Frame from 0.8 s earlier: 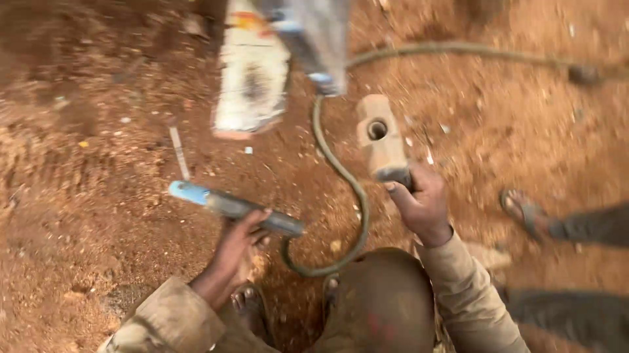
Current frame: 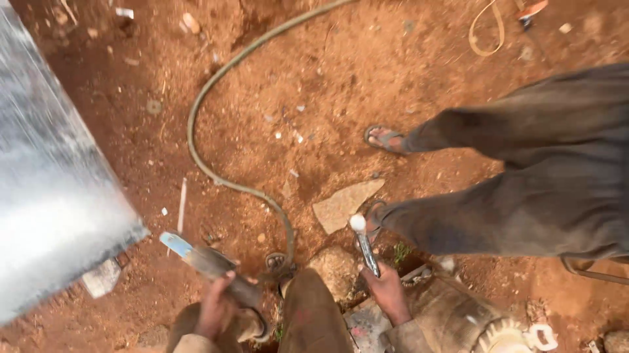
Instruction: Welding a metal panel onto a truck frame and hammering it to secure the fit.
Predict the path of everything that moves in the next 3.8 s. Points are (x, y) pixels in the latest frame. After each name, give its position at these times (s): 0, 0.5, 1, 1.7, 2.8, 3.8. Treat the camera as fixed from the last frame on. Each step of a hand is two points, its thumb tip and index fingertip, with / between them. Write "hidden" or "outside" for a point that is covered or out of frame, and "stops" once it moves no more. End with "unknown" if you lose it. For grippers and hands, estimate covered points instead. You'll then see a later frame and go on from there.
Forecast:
metal-handled hammer: (366, 247) (351, 114) outside outside outside outside
blue-tipped welding electrode holder with rod: (208, 263) (82, 41) outside outside outside outside
thick olive welding cable: (231, 184) (117, 0) outside hidden outside outside
left hand: (229, 276)/(230, 265) (105, 72)/(115, 81) outside outside outside outside
right hand: (363, 269)/(366, 276) (362, 154)/(365, 162) outside outside outside outside

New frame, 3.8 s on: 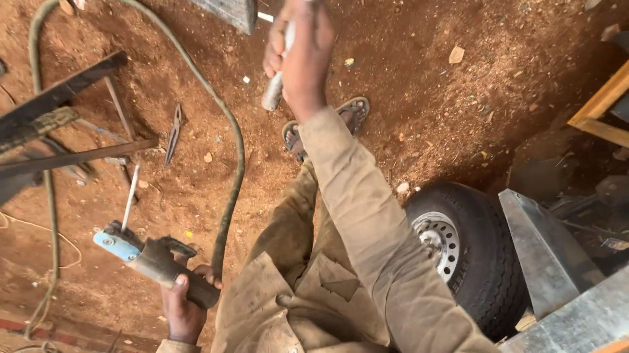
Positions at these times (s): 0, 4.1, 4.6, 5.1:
metal-handled hammer: (287, 49) outside (359, 97) (361, 60)
blue-tipped welding electrode holder with rod: (157, 265) hidden (185, 152) (304, 106)
thick olive welding cable: (224, 108) hidden (216, 11) outside
right hand: (310, 0)/(281, 24) outside (356, 103)/(356, 108) (286, 92)/(284, 70)

